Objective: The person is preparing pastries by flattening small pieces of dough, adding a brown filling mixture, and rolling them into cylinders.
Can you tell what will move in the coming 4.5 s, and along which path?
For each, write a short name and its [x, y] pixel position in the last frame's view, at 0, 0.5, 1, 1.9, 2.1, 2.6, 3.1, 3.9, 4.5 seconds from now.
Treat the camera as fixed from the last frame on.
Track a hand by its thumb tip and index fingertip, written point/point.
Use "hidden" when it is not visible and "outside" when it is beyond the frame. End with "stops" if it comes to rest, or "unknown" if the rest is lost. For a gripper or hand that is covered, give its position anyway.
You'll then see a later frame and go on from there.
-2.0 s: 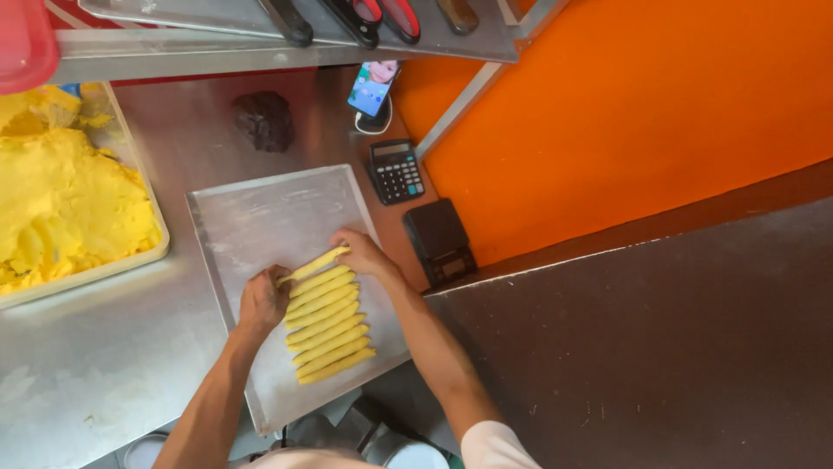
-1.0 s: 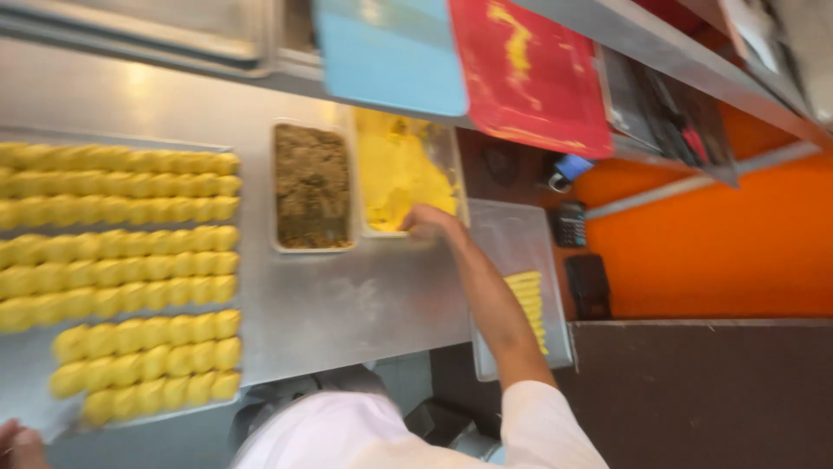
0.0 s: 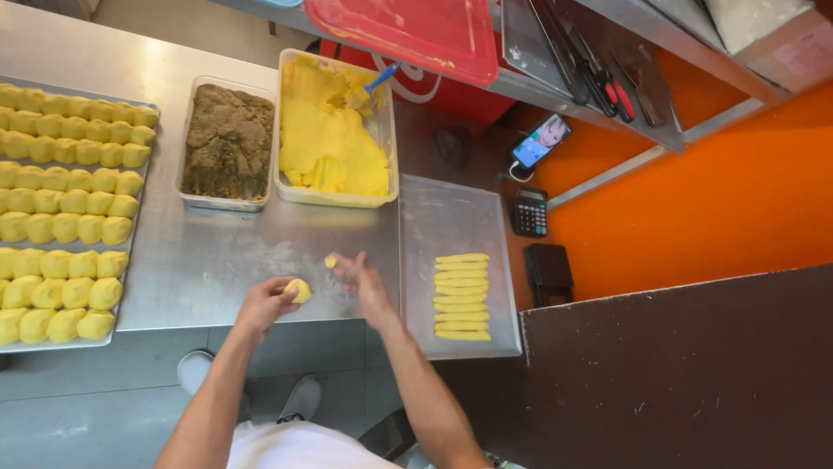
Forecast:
yellow dough piece: [298, 290] [292, 293] [301, 289] [269, 288] [270, 289] [271, 288] [269, 290] [282, 305] [264, 286]
left hand: [298, 287]/[296, 278] [280, 286]/[280, 280] [284, 284]/[288, 269] [213, 304]/[216, 283] [182, 308]/[181, 288] [43, 384]/[35, 362] [116, 359]/[133, 343] [272, 307]/[268, 302] [255, 246]/[233, 244]
right hand: [364, 252]/[334, 255] [289, 329]/[294, 303] [300, 321]/[303, 291] [207, 324]/[219, 289] [273, 323]/[281, 291] [191, 318]/[238, 284] [258, 315]/[278, 287] [274, 321]/[282, 288] [249, 290]/[266, 255]

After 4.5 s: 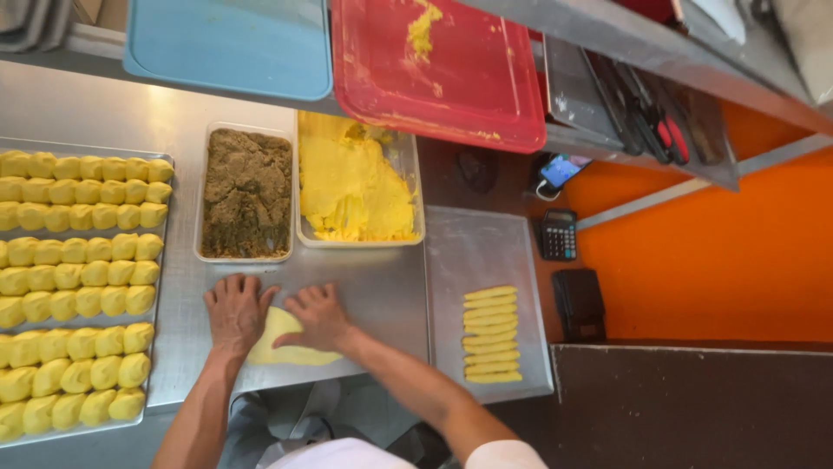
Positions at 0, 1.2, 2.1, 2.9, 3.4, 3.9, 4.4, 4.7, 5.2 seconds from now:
left hand: [277, 292]/[254, 291] [263, 283]/[243, 265] [241, 280]/[245, 269] outside [79, 384]/[77, 385] [44, 346]/[48, 337] [120, 364]/[120, 361] [166, 377]/[168, 375] [120, 350]/[132, 347]
right hand: [274, 348]/[289, 307] [274, 253]/[272, 260] [295, 319]/[284, 295] [358, 353]/[323, 334] [310, 366]/[332, 331] [247, 354]/[288, 333] [320, 357]/[320, 324] [322, 366]/[340, 334] [249, 360]/[274, 328]

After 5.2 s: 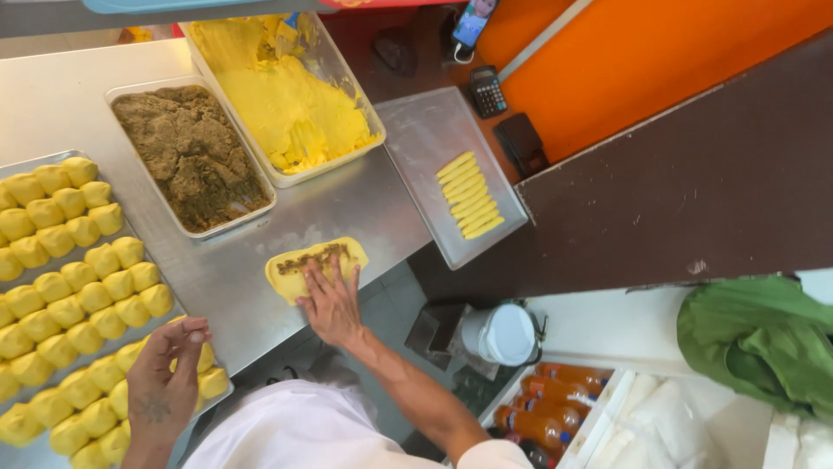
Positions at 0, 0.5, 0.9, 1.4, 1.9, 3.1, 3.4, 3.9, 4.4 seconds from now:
yellow dough piece: [315, 268] [314, 265] [314, 268] [311, 267] [306, 269] [357, 271] [349, 265] [367, 259] [364, 268]
left hand: [195, 333]/[202, 327] [166, 350]/[173, 341] [185, 350]/[193, 343] [133, 381]/[139, 371] [261, 298]/[260, 286] [339, 306]/[309, 296] [318, 286]/[289, 272] [356, 293]/[319, 287] [360, 310]/[332, 296]
right hand: [299, 300]/[303, 266] [329, 287]/[337, 257] [318, 286]/[333, 255] [288, 284]/[306, 253] [342, 266]/[375, 232] [255, 228]/[241, 184] [324, 233]/[306, 206] [380, 238]/[367, 237] [365, 277]/[348, 272]

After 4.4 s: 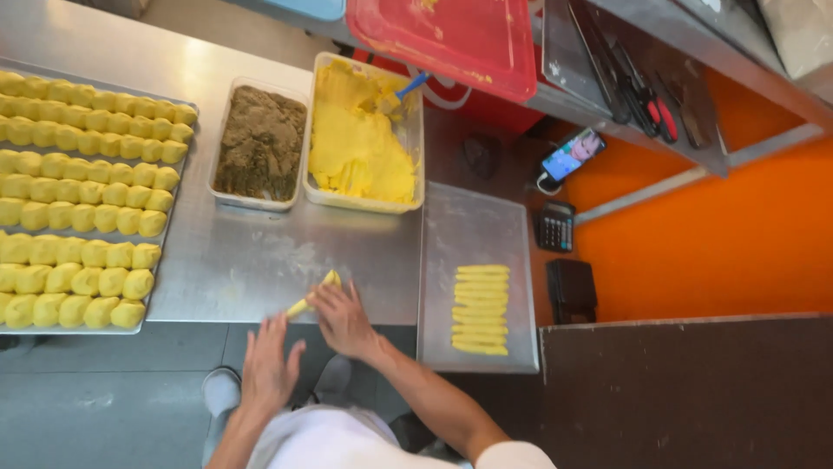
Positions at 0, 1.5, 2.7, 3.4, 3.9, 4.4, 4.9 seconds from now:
yellow dough piece: [312, 297] [481, 257] [473, 260] stops
yellow dough piece: outside outside outside [69, 251] [309, 285] [306, 281] [315, 282]
left hand: [300, 347]/[284, 316] [457, 264]/[459, 255] [8, 350]/outside [75, 255]/[59, 242] [304, 275]/[308, 273] [299, 273]/[300, 268] [308, 277]/[306, 272]
right hand: [322, 316]/[308, 300] [489, 260]/[487, 250] [370, 222]/[369, 225] [355, 208]/[363, 202] [337, 281]/[317, 277] [306, 312]/[314, 293] [296, 318]/[307, 286]

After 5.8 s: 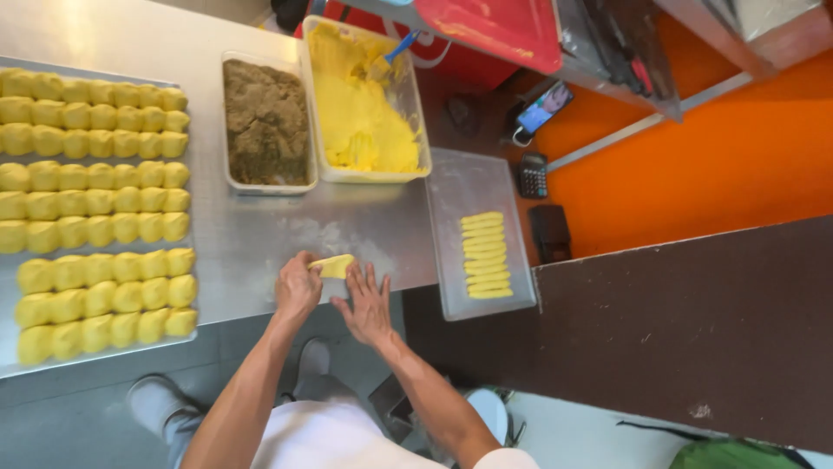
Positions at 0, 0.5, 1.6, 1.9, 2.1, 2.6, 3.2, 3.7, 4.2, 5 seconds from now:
yellow dough piece: [331, 267] [353, 264] [319, 270] [323, 270] [323, 272] [311, 270] [307, 279] [306, 277] [316, 264] [310, 263]
left hand: [316, 267]/[315, 263] [362, 266]/[351, 251] [269, 298]/[258, 283] [284, 280]/[269, 272] [295, 280]/[285, 272] [261, 278]/[257, 262] [313, 281]/[313, 271] [291, 251]/[266, 247] [291, 230]/[257, 202] [287, 236]/[254, 207]
right hand: [332, 300]/[347, 271] [399, 272]/[401, 247] [268, 308]/[278, 272] [357, 294]/[364, 264] [329, 299]/[339, 267] [238, 317]/[251, 276] [326, 288]/[328, 261] [321, 236]/[337, 218] [299, 227]/[301, 200] [285, 196]/[272, 188]

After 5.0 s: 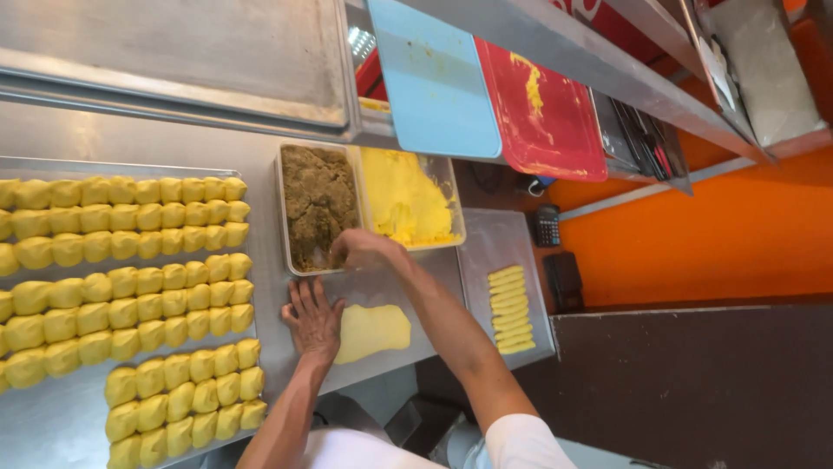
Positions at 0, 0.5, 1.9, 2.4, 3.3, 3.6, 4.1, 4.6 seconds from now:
left hand: [343, 303]/[316, 279] [342, 300]/[316, 275] [242, 398]/[243, 388] [211, 356]/[215, 348] [235, 387]/[234, 378] [180, 403]/[182, 390] [288, 354]/[293, 345] [338, 361]/[339, 352]
right hand: [347, 269]/[332, 259] [341, 253]/[338, 253] [403, 331]/[382, 321] [376, 352]/[389, 318] [352, 269]/[353, 275] [362, 272]/[361, 266] [378, 347]/[394, 313] [385, 357]/[392, 319]

